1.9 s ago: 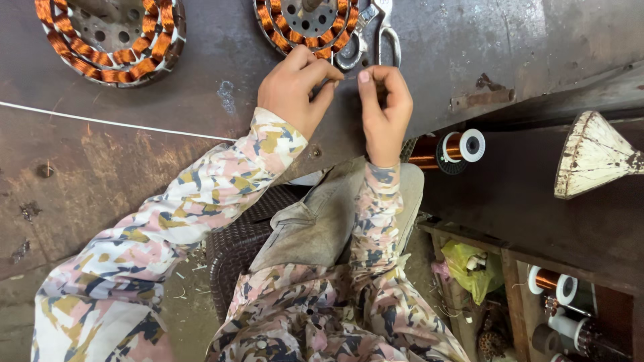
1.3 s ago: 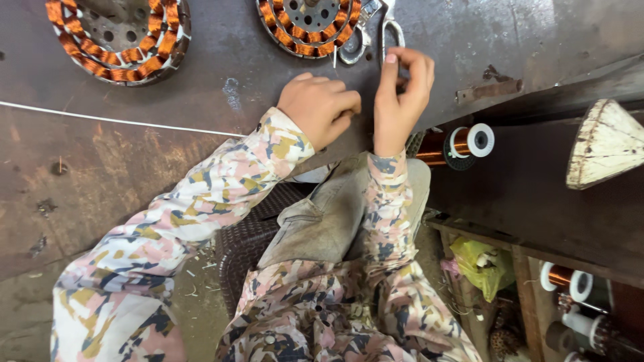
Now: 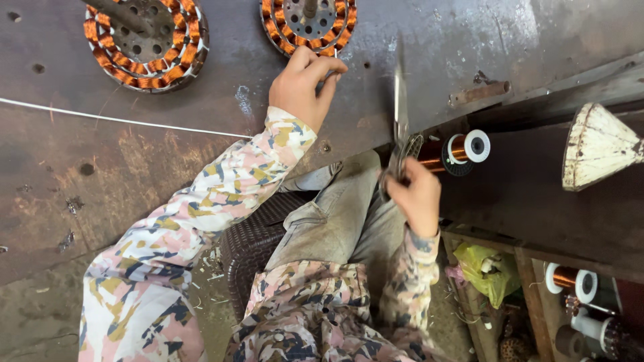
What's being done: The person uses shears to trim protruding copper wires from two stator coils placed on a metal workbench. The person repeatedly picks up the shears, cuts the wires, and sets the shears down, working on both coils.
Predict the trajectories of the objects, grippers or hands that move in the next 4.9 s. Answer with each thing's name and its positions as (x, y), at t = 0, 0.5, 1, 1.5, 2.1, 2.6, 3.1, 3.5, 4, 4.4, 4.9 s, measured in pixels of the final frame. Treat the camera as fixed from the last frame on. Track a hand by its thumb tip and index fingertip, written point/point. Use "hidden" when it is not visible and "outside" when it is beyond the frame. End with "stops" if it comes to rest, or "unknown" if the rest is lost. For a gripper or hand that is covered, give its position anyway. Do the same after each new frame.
large metal shears: (401, 129) (354, 170) (367, 148) (368, 149) (376, 154) (371, 153) stops
right hand: (384, 175)/(393, 172) (345, 219)/(350, 213) (350, 192)/(382, 201) (348, 185)/(378, 195) (357, 187)/(368, 201) (349, 191)/(377, 198) (346, 183)/(381, 197) (350, 181)/(381, 196) (346, 183)/(379, 196) stops

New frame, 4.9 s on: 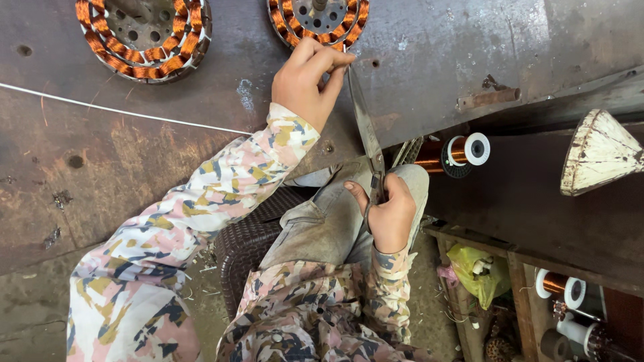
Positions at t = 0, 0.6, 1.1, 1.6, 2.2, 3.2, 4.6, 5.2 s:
large metal shears: (372, 149) (373, 148) (373, 150) (373, 148) (376, 147) (363, 165) (381, 183) (448, 29)
copper-wound stator with shaft: (318, 13) (318, 14) (319, 12) (319, 12) (323, 8) outside outside (371, 25)
left hand: (342, 68)/(348, 57) (344, 68)/(349, 55) (344, 67)/(349, 57) (343, 68)/(349, 57) (347, 65)/(355, 55) (345, 39)/(340, 36) (347, 30)/outside (376, 8)/outside
right hand: (347, 183)/(380, 196) (349, 179)/(380, 197) (346, 184)/(378, 194) (346, 180)/(383, 197) (350, 180)/(381, 194) (335, 173)/(353, 187) (391, 183)/(413, 183) (458, 34)/(507, 37)

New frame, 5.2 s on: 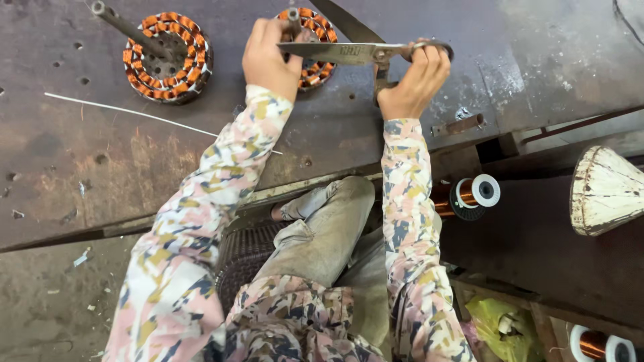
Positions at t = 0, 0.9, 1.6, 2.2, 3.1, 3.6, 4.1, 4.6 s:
large metal shears: (372, 52) (443, 29) (445, 32) (452, 36) (453, 23) (451, 37) (428, 49) (377, 54)
copper-wound stator with shaft: (302, 50) (310, 53) (305, 58) (297, 53) (295, 65) (298, 73) (286, 75) (283, 78)
left hand: (304, 40)/(291, 28) (306, 32)/(307, 13) (277, 51)/(297, 44) (274, 94)/(285, 59) (300, 67)/(295, 65) (292, 38)/(291, 34) (277, 37)/(268, 15) (272, 23)/outside
right hand: (384, 57)/(415, 48) (411, 43)/(443, 47) (411, 43)/(443, 47) (419, 41)/(442, 54) (420, 41)/(438, 61) (417, 47)/(438, 66) (405, 61)/(426, 62) (383, 81)/(398, 68)

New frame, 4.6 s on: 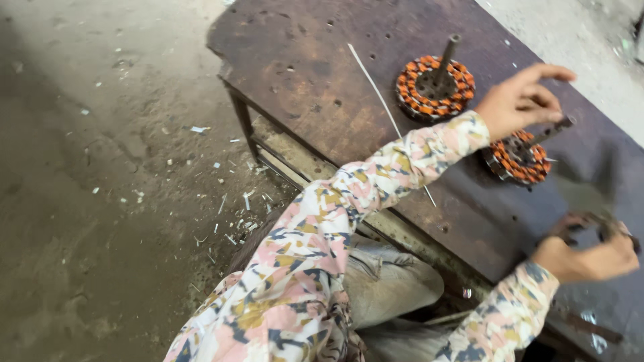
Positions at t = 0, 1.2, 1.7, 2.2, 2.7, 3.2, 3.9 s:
copper-wound stator with shaft: (518, 155) (542, 160) (532, 165) (534, 164) (535, 168) (541, 170) (536, 167)
left hand: (559, 118)/(574, 70) (620, 95)/(617, 89) (505, 126)/(519, 111) (495, 146)/(526, 135) (536, 151)/(541, 148) (574, 144)/(580, 138) (583, 137)/(611, 105)
right hand: (578, 225)/(605, 228) (561, 207)/(596, 231) (558, 211)/(591, 237) (559, 210)/(596, 233) (557, 209)/(594, 230) (555, 211)/(592, 230) (564, 213)/(589, 232)

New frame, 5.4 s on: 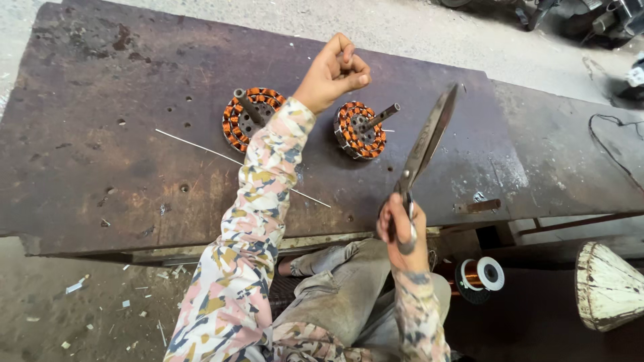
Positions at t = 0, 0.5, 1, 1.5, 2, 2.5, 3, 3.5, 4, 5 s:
large metal shears: (411, 171) (414, 170) (434, 169) (435, 150) (433, 135) (428, 133) (431, 131) (432, 132) (449, 132) (448, 138)
left hand: (367, 79)/(346, 63) (370, 68)/(345, 61) (391, 51)/(376, 47) (391, 52)/(378, 39) (395, 56)/(379, 46) (397, 59)/(382, 49) (400, 55)/(388, 58) (400, 50)/(386, 53) unknown
right hand: (395, 199)/(392, 215) (399, 206)/(435, 217) (418, 202)/(454, 212) (418, 182)/(457, 196) (420, 169)/(455, 180) (416, 166)/(449, 177) (419, 166)/(452, 177) (419, 165)/(455, 180) (428, 150)/(436, 172) (426, 154)/(433, 174)

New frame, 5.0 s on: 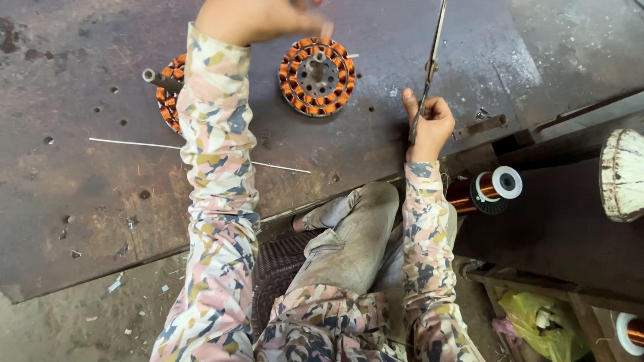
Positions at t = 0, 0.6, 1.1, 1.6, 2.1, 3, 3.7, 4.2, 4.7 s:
large metal shears: (432, 65) (436, 63) (430, 63) (439, 65) (432, 96) (425, 98) (434, 77) (424, 75) (388, 83)
copper-wound stator with shaft: hidden (313, 68) (320, 71) (323, 73) (326, 76) (324, 81) (320, 90) stops
right hand: (408, 91)/(420, 114) (412, 89)/(423, 115) (408, 88)/(420, 115) (413, 92)/(425, 115) (414, 107)/(428, 122) (407, 110)/(422, 125) (410, 103)/(421, 121) (403, 103)/(416, 125) (379, 111)/(404, 124)

